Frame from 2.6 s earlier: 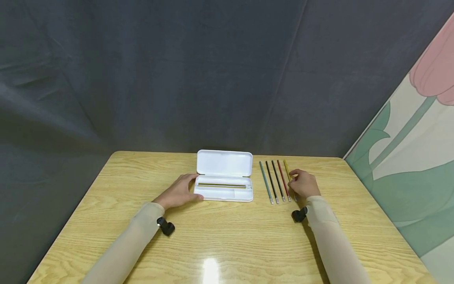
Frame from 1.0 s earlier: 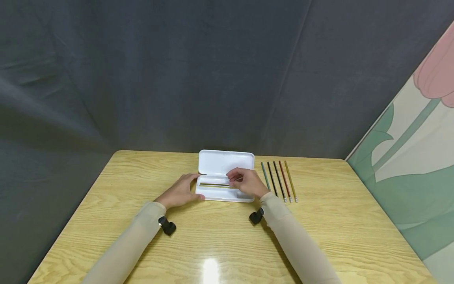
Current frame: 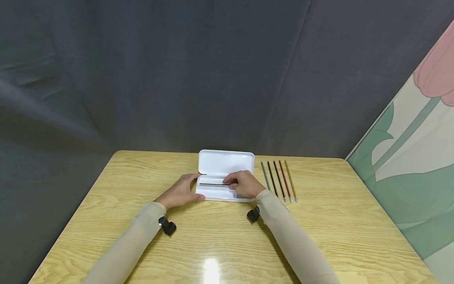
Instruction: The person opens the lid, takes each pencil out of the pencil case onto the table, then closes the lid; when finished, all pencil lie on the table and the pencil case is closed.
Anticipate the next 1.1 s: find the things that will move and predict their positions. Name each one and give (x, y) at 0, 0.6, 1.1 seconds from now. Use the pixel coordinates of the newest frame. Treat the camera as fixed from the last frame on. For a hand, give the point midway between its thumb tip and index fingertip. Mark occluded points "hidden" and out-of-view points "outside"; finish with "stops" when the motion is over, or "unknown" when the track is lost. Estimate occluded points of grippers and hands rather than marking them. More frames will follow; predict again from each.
black striped pencil: (221, 185) (224, 179) (240, 172)
right hand: (232, 185) (232, 181) (243, 171)

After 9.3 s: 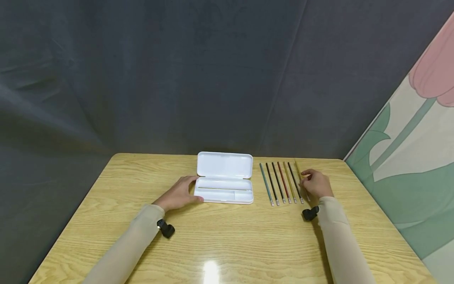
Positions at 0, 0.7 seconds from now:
yellow pencil: (302, 180) (303, 194)
right hand: (307, 177) (293, 166)

